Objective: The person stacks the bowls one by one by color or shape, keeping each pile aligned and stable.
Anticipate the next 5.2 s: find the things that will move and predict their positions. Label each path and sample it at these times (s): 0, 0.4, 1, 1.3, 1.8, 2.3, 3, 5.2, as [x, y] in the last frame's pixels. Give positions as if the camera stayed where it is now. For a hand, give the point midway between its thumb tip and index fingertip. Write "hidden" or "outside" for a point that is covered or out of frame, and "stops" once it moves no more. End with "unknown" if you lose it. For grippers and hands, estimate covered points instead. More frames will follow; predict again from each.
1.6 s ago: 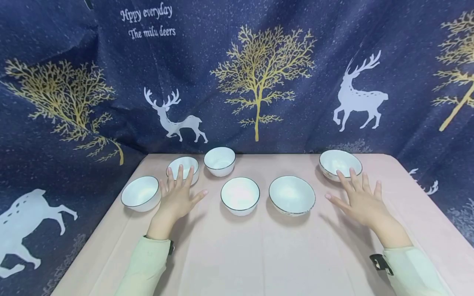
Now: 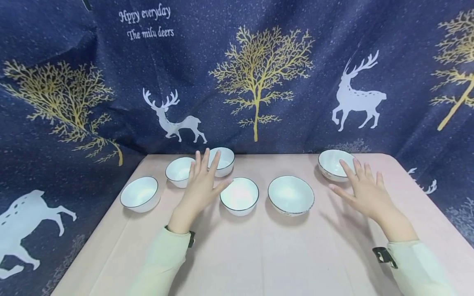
left hand: [224, 165] [230, 160] [247, 161] [258, 166] [270, 174] [275, 183] [274, 192] [273, 200]
right hand: [337, 172] [340, 167] [338, 159] [340, 158] [348, 157] [353, 153] [359, 153] [361, 164]

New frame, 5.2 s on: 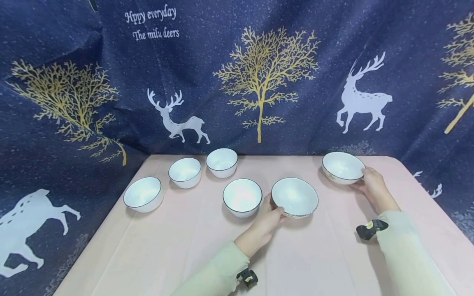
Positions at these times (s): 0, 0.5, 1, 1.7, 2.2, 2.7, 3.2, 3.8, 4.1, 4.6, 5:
large white patterned bowl with dark rim: [343, 168] [343, 169] [342, 170] [341, 170] [338, 168] [334, 166] [330, 164] [322, 165] [319, 166] [310, 172] [304, 176]

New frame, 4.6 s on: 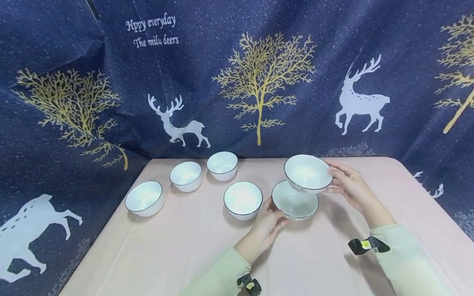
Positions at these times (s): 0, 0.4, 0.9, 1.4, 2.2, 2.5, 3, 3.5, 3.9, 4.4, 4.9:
large white patterned bowl with dark rim: [309, 173] [303, 178] [299, 183] [296, 187] [294, 191] [295, 192] [296, 194] stops
right hand: [326, 165] [321, 169] [315, 172] [312, 176] [312, 179] [313, 179] [314, 182] [315, 185] [315, 187] [318, 187] [321, 184]

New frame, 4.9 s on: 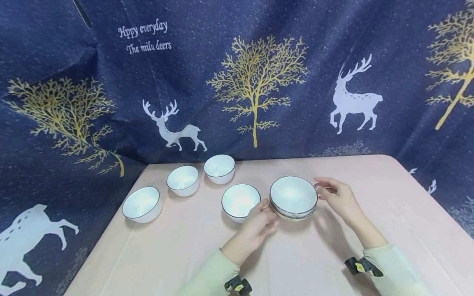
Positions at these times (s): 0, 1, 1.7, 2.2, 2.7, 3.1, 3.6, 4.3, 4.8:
left hand: [271, 210] [256, 201] [228, 189] [211, 180] [207, 177] [209, 177] stops
right hand: [317, 184] [297, 176] [272, 178] [258, 187] [253, 191] [252, 193] [254, 198] [256, 203] [255, 205]

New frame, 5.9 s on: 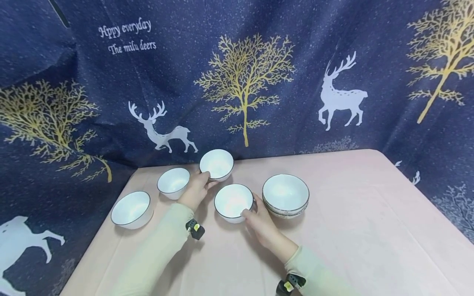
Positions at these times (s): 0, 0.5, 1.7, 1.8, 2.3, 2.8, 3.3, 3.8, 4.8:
small white bowl with dark rim: [217, 165] [218, 166] [225, 181] [225, 183] [230, 192] [232, 193] [233, 195] stops
left hand: [204, 171] [205, 173] [206, 184] [207, 185] [211, 190] [212, 191] [214, 193] [214, 193] [214, 197]

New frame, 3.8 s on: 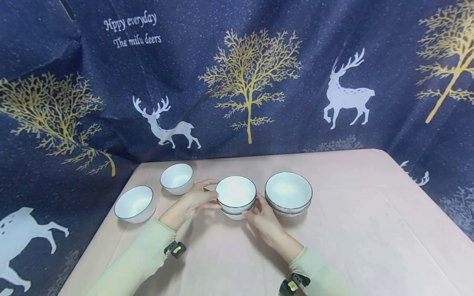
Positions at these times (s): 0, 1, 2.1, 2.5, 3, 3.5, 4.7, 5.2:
left hand: [217, 190] [216, 194] [207, 193] [199, 189] [177, 182] [176, 191] [179, 191] unknown
right hand: [250, 203] [250, 204] [248, 200] [249, 194] [248, 188] unknown

